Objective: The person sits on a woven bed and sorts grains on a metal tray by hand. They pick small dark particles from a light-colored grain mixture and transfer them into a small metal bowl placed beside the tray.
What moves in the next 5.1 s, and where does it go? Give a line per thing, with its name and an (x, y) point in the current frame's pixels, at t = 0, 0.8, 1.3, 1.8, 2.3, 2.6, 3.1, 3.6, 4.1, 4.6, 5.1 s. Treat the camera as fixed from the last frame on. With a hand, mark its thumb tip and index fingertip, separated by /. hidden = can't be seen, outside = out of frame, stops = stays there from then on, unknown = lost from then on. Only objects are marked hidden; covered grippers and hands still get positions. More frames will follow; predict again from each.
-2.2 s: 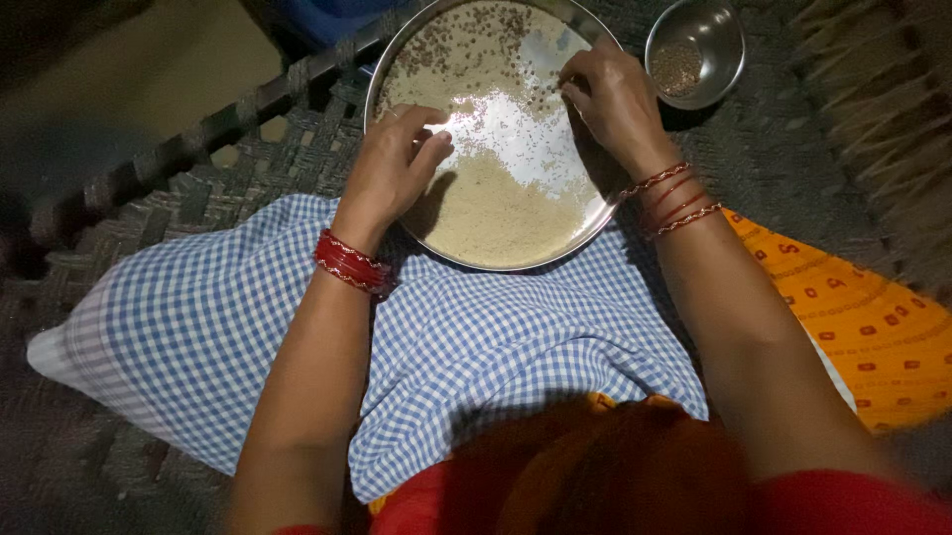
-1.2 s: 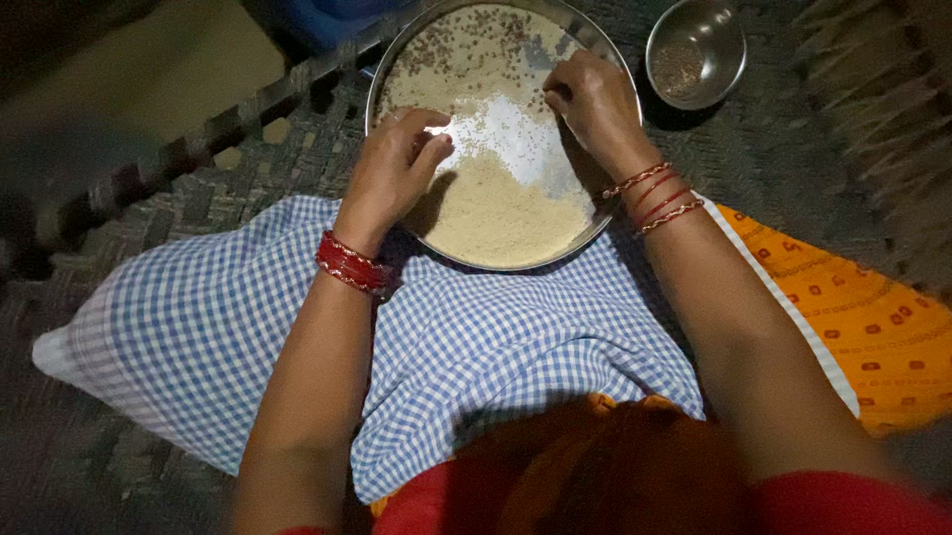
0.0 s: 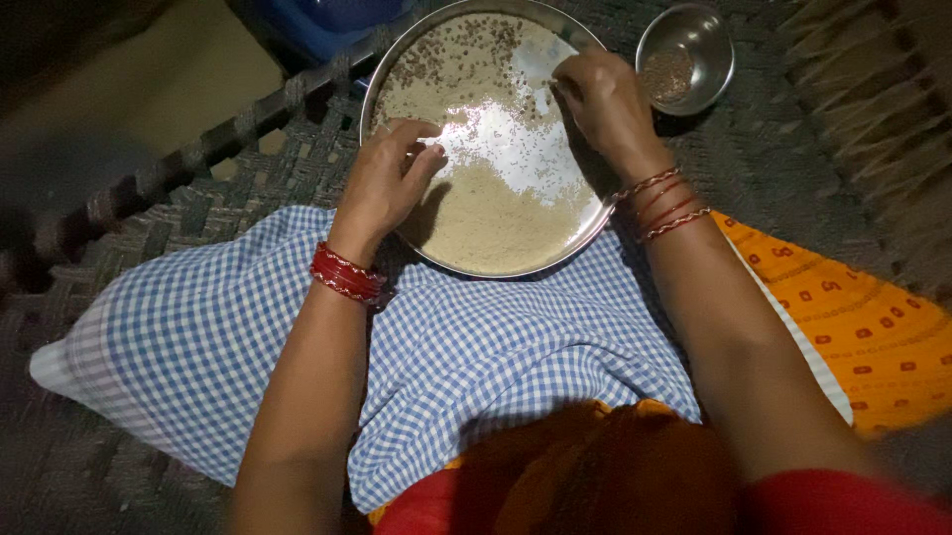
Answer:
right hand: (563, 85)/(560, 79) (555, 93)/(554, 91) (622, 42)/(627, 42) (616, 57)/(614, 51) (569, 94)/(568, 89) (573, 84)/(566, 85) (685, 28)/(683, 20) (568, 84)/(570, 79) (566, 95)/(563, 96) (574, 96)/(570, 98) (564, 101)/(561, 100)

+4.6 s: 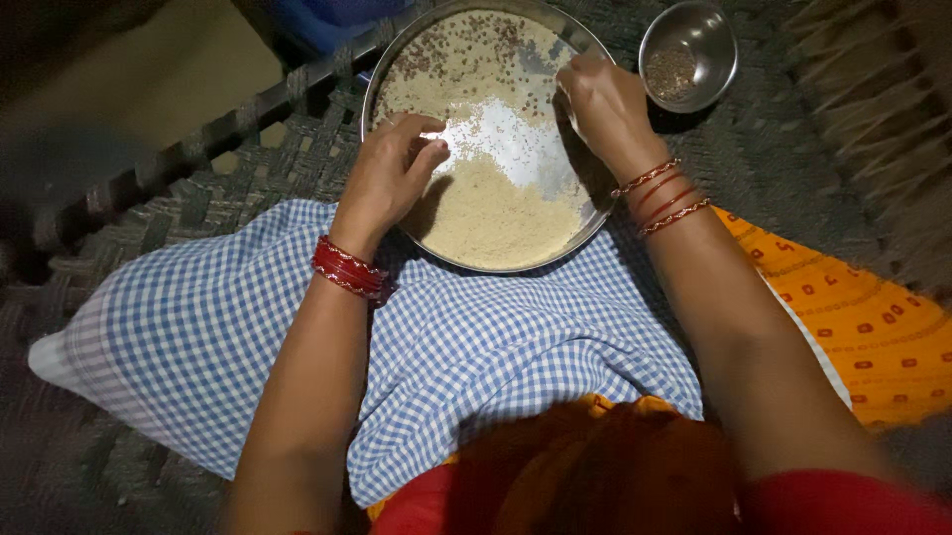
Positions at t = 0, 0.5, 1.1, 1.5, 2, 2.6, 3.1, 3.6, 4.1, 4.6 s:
small steel bowl: (687, 56) (687, 56) (687, 56) (687, 56) (687, 56) (687, 56) (687, 56) (687, 56) (687, 56) (670, 67)
left hand: (443, 147)/(440, 129) (443, 147)/(440, 128) (441, 145)/(439, 128) (445, 149)/(441, 131) (445, 149)/(441, 132) (447, 154)/(441, 134) (452, 157)/(447, 139) (452, 157)/(447, 142) (453, 161)/(450, 146) (458, 165)/(454, 148)
right hand: (575, 91)/(571, 94) (566, 96)/(563, 96) (571, 98)/(566, 94) (567, 101)/(572, 100) (567, 98)/(569, 96) (704, 34)/(706, 27) (555, 75)/(552, 78) (551, 84)/(557, 81) (694, 37)/(692, 27) (630, 71)/(635, 41)

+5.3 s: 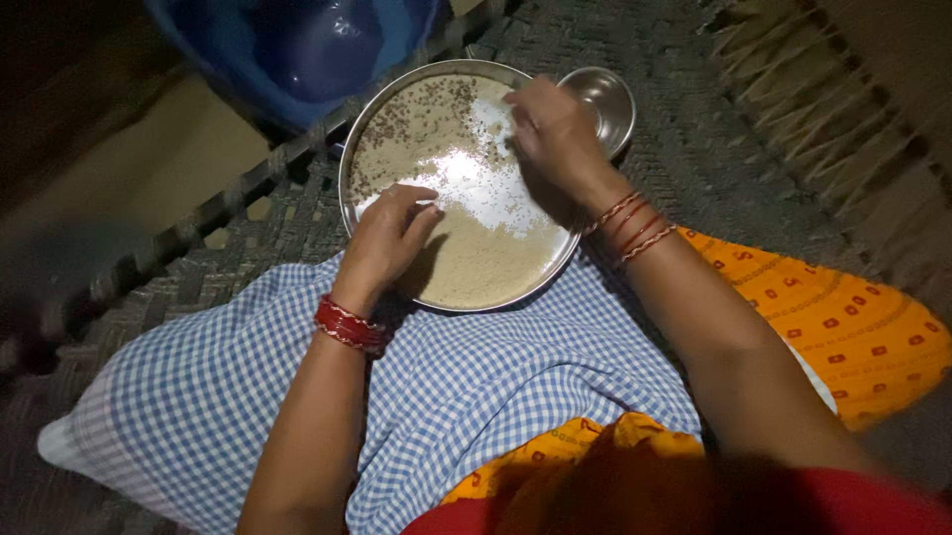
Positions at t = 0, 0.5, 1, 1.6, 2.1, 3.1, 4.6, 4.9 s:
right hand: (516, 109)/(506, 103) (482, 152)/(478, 138) (487, 176)/(487, 171) (547, 104)/(538, 97) (510, 135)/(507, 131) (524, 123)/(521, 131) (522, 133)/(510, 119) (526, 124)/(508, 120)

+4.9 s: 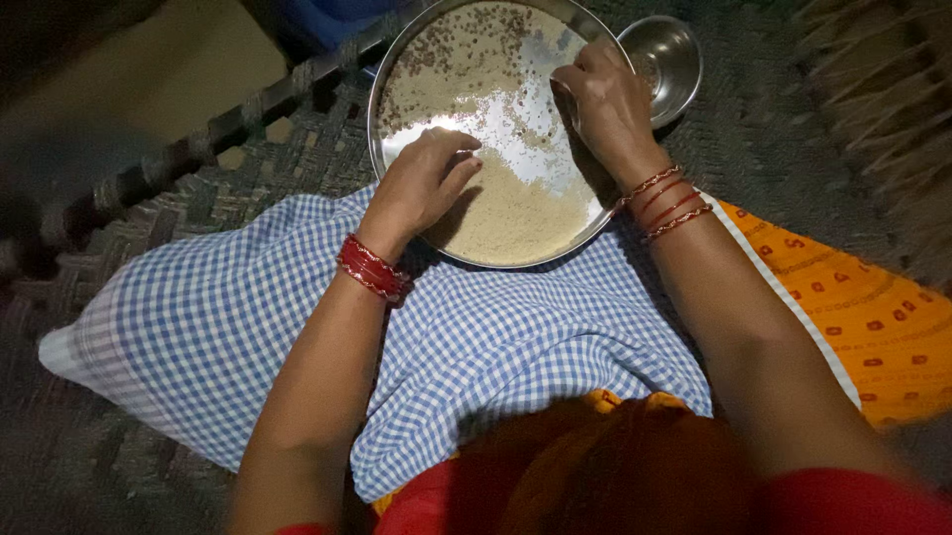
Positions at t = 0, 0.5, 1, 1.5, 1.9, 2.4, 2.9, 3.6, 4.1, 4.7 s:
small steel bowl: (654, 71) (654, 71) (654, 71) (654, 71) (654, 71) (654, 71) (654, 71) (654, 71) (655, 80) (655, 92)
right hand: (575, 81)/(556, 75) (574, 70)/(571, 71) (637, 53)/(630, 45) (555, 105)/(557, 94) (559, 107)/(559, 100) (569, 93)/(571, 87) (627, 60)/(622, 57) (555, 96)/(556, 90) (672, 40)/(676, 37) (508, 82)/(499, 63)

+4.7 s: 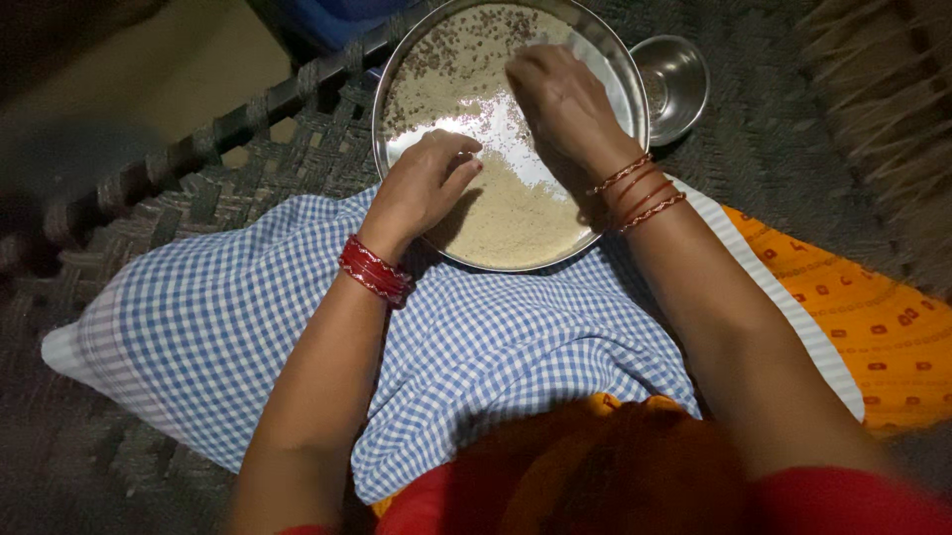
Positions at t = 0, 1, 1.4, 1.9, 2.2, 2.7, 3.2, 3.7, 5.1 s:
right hand: (514, 85)/(505, 66) (544, 69)/(540, 65) (542, 73)/(538, 70) (642, 38)/(648, 16) (690, 58)/(697, 58) (572, 79)/(567, 73) (581, 70)/(572, 70) (636, 46)/(633, 43) (567, 93)/(569, 87)

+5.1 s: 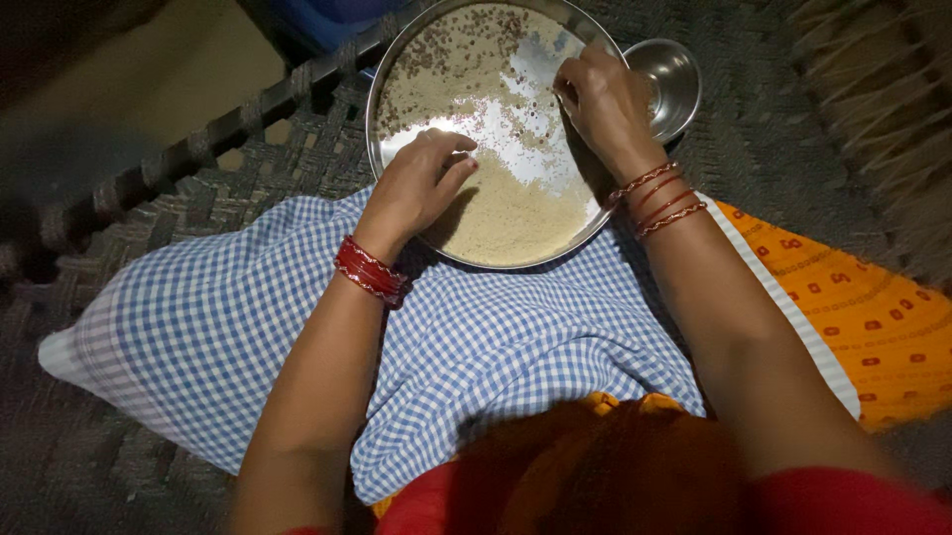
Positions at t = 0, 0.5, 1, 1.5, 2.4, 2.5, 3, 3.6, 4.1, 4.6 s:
right hand: (562, 88)/(563, 82) (559, 90)/(560, 88) (557, 80)/(557, 77) (567, 81)/(566, 78) (564, 81)/(561, 75) (562, 85)/(561, 83) (565, 84)/(562, 81) (661, 57)/(682, 55) (563, 107)/(558, 99) (558, 106)/(548, 100)

